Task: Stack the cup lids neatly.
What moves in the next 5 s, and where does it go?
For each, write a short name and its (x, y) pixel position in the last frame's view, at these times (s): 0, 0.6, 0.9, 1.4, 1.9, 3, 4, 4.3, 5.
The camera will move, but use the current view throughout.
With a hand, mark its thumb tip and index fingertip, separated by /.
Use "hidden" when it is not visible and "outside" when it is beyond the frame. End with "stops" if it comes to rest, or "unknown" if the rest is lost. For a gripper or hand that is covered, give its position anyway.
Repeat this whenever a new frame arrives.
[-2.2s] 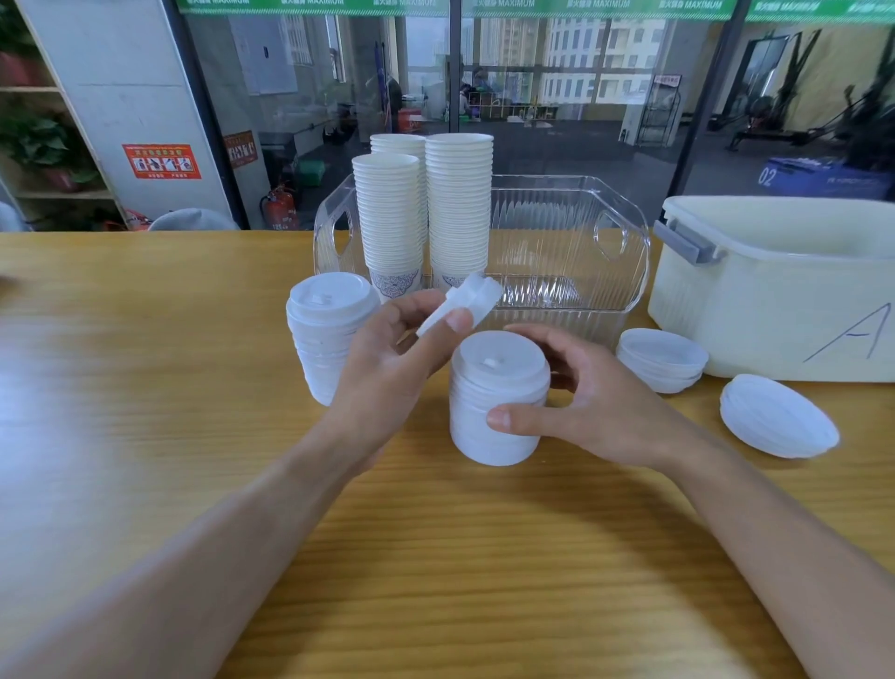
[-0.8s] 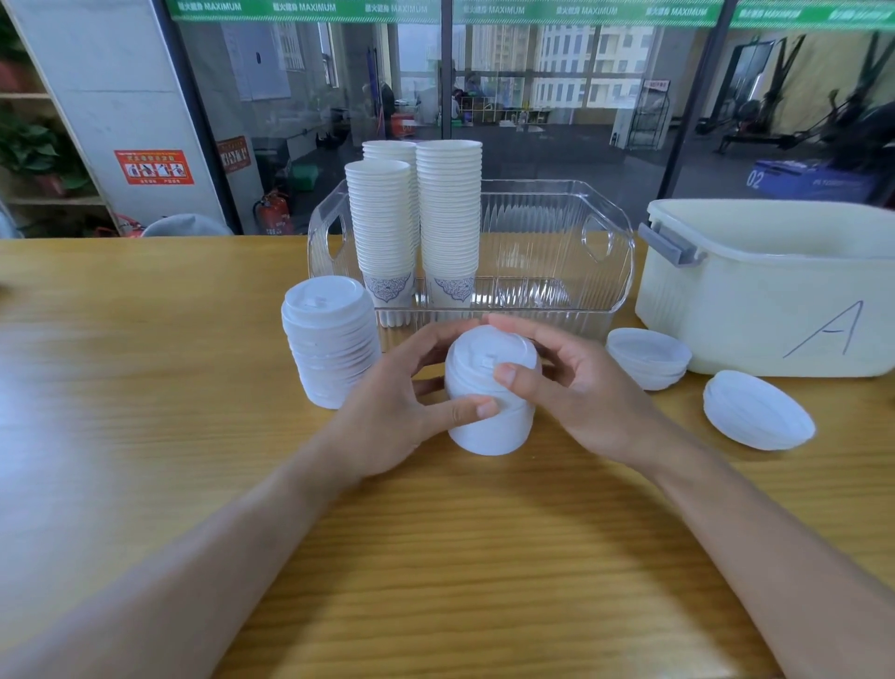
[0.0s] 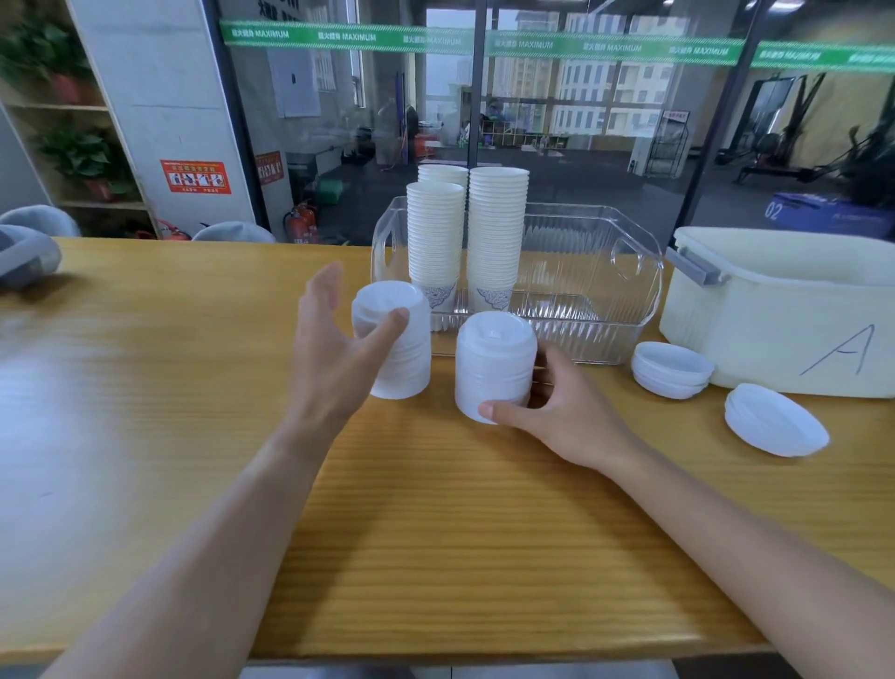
white cup lid: (496, 333) (476, 321) (476, 321) (476, 321) (476, 321) (476, 321) (476, 321) (476, 321) hidden
tall stack of white cup lids: (495, 368) (475, 352) stops
short stack of white cup lids: (671, 370) (671, 370) (671, 370) (671, 370) (685, 377) (594, 378) (589, 391) (586, 388) (598, 431)
short stack of white cup lids: (775, 420) (775, 420) (775, 420) (775, 420) (774, 413) (639, 366) (625, 370) (627, 381) (647, 361)
left hand: (402, 310)/(342, 266) (397, 310)/(358, 271) (499, 357)/(497, 314) (661, 430)/(635, 365) (728, 406)/(667, 354) (628, 416)/(595, 336) (611, 432)/(583, 338) (605, 429)/(575, 340) (576, 468)/(610, 384)
right hand: (481, 414)/(514, 344) (477, 393)/(516, 325) (564, 412)/(570, 370) (763, 416)/(790, 379) (732, 426)/(778, 369) (651, 333)/(600, 355) (648, 353)/(645, 358) (632, 371)/(652, 347) (632, 386)/(656, 338)

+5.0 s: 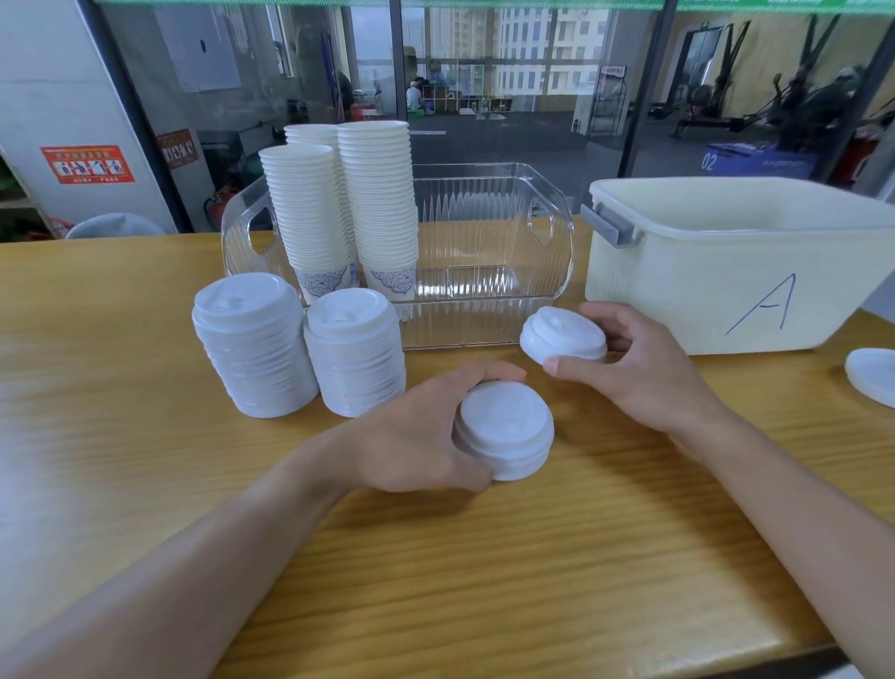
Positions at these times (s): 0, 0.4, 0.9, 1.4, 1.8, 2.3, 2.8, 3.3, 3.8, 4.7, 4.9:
short stack of white cup lids: (562, 337) (528, 370) (492, 365) (490, 353) (500, 389) (504, 375) (505, 398) (509, 387) (513, 395) (498, 356) (487, 335)
left hand: (482, 475)/(518, 371) (507, 397)/(497, 322) (525, 403)/(481, 328) (512, 391)/(476, 330) (520, 443)/(494, 345) (513, 404)/(497, 348) (486, 353)/(468, 324) (502, 434)/(495, 351) (523, 429)/(525, 363) (515, 396)/(492, 339) (504, 367)/(478, 324)
right hand: (546, 368)/(573, 309) (557, 411)/(524, 340) (517, 478)/(497, 368) (508, 472)/(501, 351) (509, 469)/(505, 345) (517, 437)/(501, 368) (517, 432)/(502, 373) (540, 428)/(519, 354) (536, 450)/(513, 361) (522, 467)/(512, 354) (529, 470)/(514, 349)

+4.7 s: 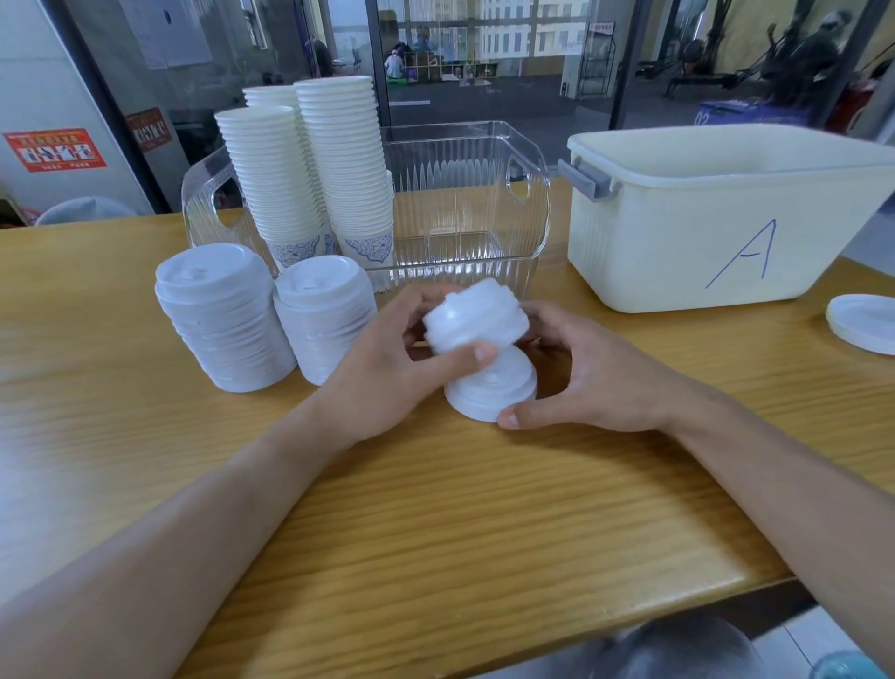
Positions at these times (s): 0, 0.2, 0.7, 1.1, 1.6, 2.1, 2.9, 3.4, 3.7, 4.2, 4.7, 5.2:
short stack of white cup lids: (491, 384) (492, 380) (495, 382) (494, 378) (499, 366) stops
short stack of white cup lids: (475, 318) (463, 296) (494, 351) (494, 358) (494, 346) (494, 346) (494, 346) (494, 346) (494, 346) (494, 346) hidden hidden
few nested white cup lids: (863, 323) (863, 323) (863, 323) (863, 323) (863, 323) (863, 323) (799, 318) (632, 288) (509, 274) (463, 270) (501, 338) (497, 340)
left hand: (492, 355)/(469, 300) (480, 326)/(454, 285) (502, 392)/(480, 317) (500, 406)/(490, 327) (507, 363)/(505, 291) (736, 444)/(741, 401) (739, 361)/(749, 325) (661, 336)/(682, 230) (543, 331)/(507, 214) (501, 297)/(442, 227) (546, 358)/(490, 286) (531, 378)/(496, 310)
right hand: (502, 427)/(492, 316) (510, 429)/(493, 312) (510, 339)/(506, 293) (528, 371)/(507, 328) (579, 337)/(576, 304) (795, 356)/(789, 328) (827, 329)/(873, 272) (714, 255)/(655, 257) (532, 226)/(491, 260) (509, 286)/(503, 261) (537, 314)/(496, 267) (520, 326)/(491, 303)

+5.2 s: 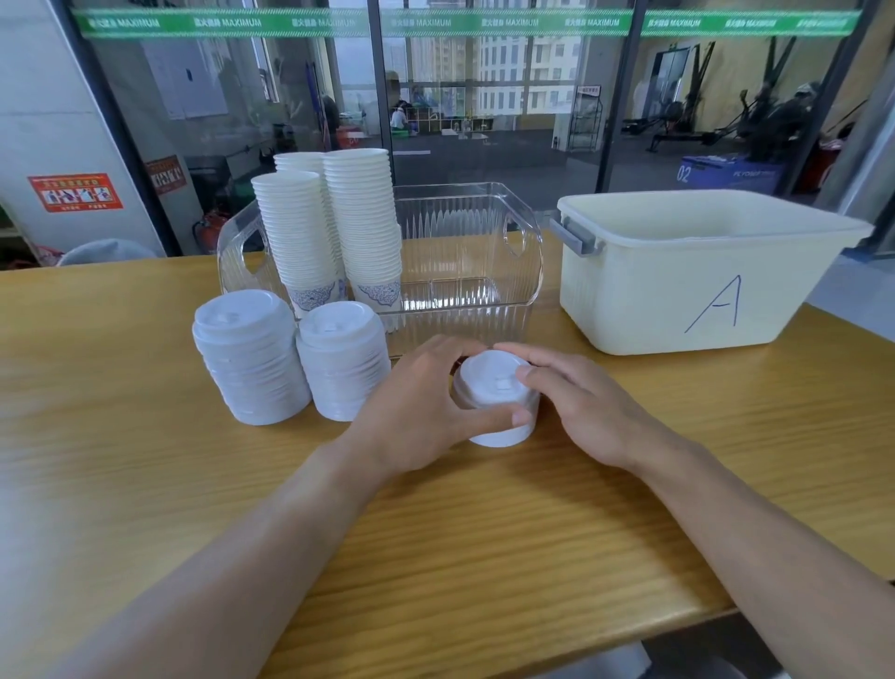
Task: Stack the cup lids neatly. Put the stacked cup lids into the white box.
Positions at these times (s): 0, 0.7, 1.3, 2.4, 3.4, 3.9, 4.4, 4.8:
short stack of white cup lids: (498, 406) (465, 369) (306, 306) (311, 302) hidden hidden hidden hidden
few nested white cup lids: (495, 379) (471, 343) (311, 283) (307, 281) hidden hidden hidden hidden
small bunch of white cup lids: hidden hidden hidden hidden (736, 234) (736, 234) (723, 263) (710, 285)
left hand: (526, 414)/(495, 352) (262, 389)/(267, 340) (232, 348)/(212, 300) (220, 350)/(194, 289) (661, 222)/(655, 207) (652, 284)/(651, 255) (652, 309)/(672, 284) (633, 273)/(653, 277)
right hand: (516, 367)/(490, 346) (450, 414)/(470, 320) (299, 349)/(318, 260) (392, 329)/(429, 271) (738, 212)/(737, 199) (690, 290)/(685, 274) (693, 308)/(686, 292) (696, 309)/(670, 290)

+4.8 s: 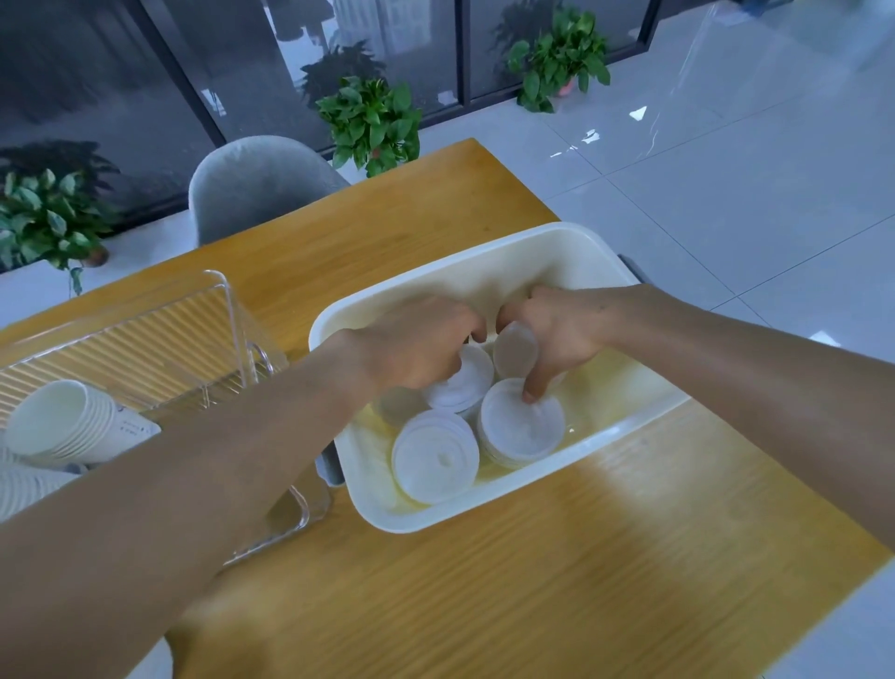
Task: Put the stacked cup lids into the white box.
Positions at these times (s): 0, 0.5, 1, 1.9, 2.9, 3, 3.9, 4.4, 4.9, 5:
few nested white cup lids: (460, 378) (456, 353) (366, 488) (396, 641) stops
small bunch of white cup lids: (522, 419) (524, 383) (497, 368) (495, 621) stops
short stack of white cup lids: (435, 456) (435, 456) (435, 456) (435, 456) (458, 457) (459, 457) (449, 420) (235, 655) (254, 657) (245, 672)
short stack of white cup lids: hidden (511, 436) (511, 436) (511, 436) (492, 420) (491, 419) (526, 340) (356, 573) (331, 594) (323, 589)
left hand: (448, 348)/(478, 330) (435, 312)/(458, 300) (332, 411)/(348, 408) (353, 638)/(362, 598) (427, 498)/(450, 433) (436, 505)/(448, 429) (483, 468)/(449, 350) outside/(218, 583) (214, 674)/(200, 613) outside/(181, 611)
right hand: (518, 408)/(503, 329) (520, 349)/(502, 318) (520, 326)/(514, 285) (527, 593)/(521, 554) (499, 470)/(482, 380) (499, 474)/(484, 387) (497, 415)/(502, 295) outside/(290, 557) outside/(265, 544) outside/(246, 565)

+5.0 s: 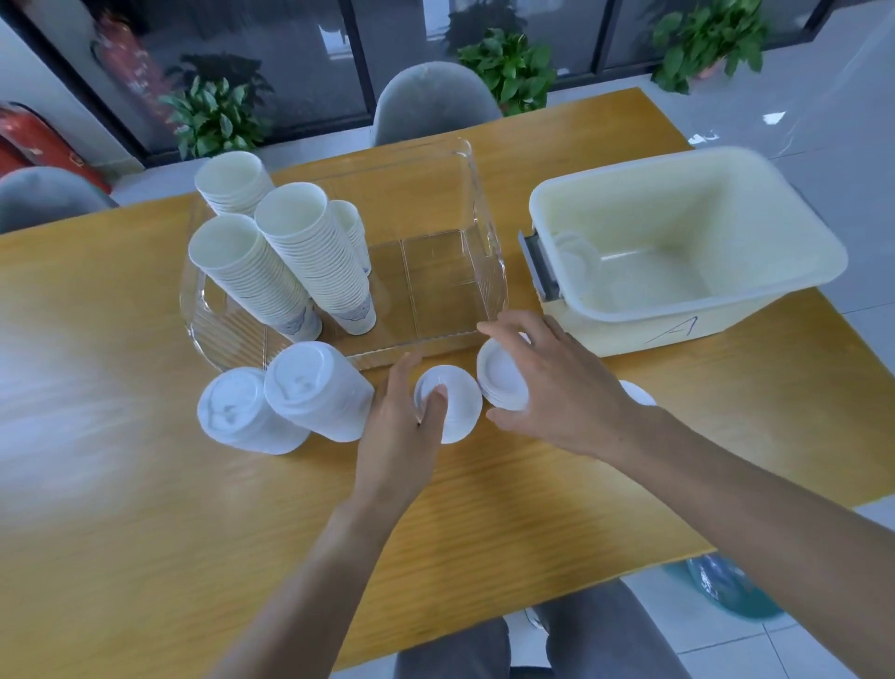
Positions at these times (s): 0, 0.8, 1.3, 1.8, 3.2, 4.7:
white cup lid: (575, 259) (575, 259) (592, 301) (622, 250) (443, 469) (367, 490)
few nested white cup lids: hidden hidden hidden (626, 284) (495, 465) (433, 518)
left hand: (436, 384)/(421, 351) (586, 247)/(607, 214) (559, 290)/(595, 263) (619, 280)/(636, 220) (478, 489)/(437, 394) (386, 524)/(359, 452)
right hand: (488, 410)/(480, 323) (635, 257)/(633, 222) (659, 247)/(639, 234) (624, 300)/(611, 252) (465, 506)/(487, 418) (413, 559)/(417, 473)

